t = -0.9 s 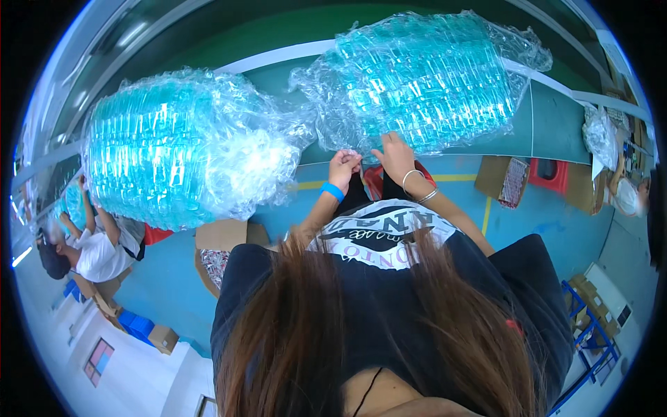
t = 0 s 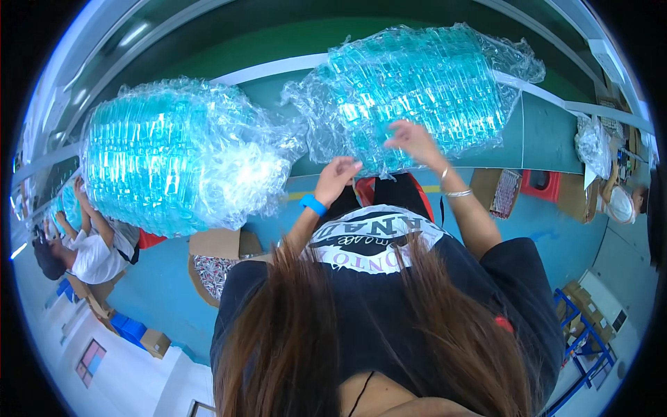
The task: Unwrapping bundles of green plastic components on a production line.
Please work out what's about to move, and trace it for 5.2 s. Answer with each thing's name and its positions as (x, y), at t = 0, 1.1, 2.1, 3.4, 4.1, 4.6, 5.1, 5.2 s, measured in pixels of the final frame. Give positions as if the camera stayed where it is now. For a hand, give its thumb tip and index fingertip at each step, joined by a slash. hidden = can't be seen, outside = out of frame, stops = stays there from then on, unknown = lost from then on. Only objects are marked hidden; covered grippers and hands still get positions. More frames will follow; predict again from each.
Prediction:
left hand: (351, 164)/(352, 164) (321, 152)/(325, 153) (322, 150)/(325, 154) (324, 108)/(315, 109) (320, 107)/(315, 110) (330, 106)/(320, 105) (340, 112)/(326, 109) (341, 112)/(323, 109)
right hand: (391, 143)/(396, 131) (401, 96)/(408, 86) (380, 98)/(388, 92) (419, 207)/(420, 205) (375, 177)/(373, 183) (414, 189)/(411, 192) (428, 192)/(429, 193) (441, 179)/(442, 179)

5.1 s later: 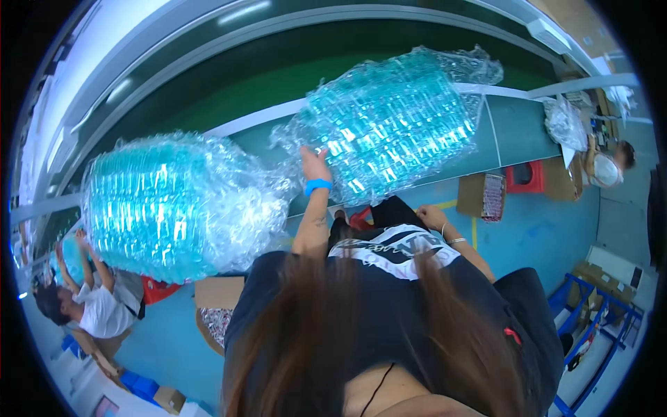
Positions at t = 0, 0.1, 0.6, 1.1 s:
left hand: (326, 151)/(312, 150) (327, 151)/(310, 150) (325, 183)/(308, 188) (334, 163)/(324, 155)
right hand: (419, 212)/(419, 212) (428, 197)/(429, 197) (462, 122)/(463, 124) (426, 164)/(420, 167)

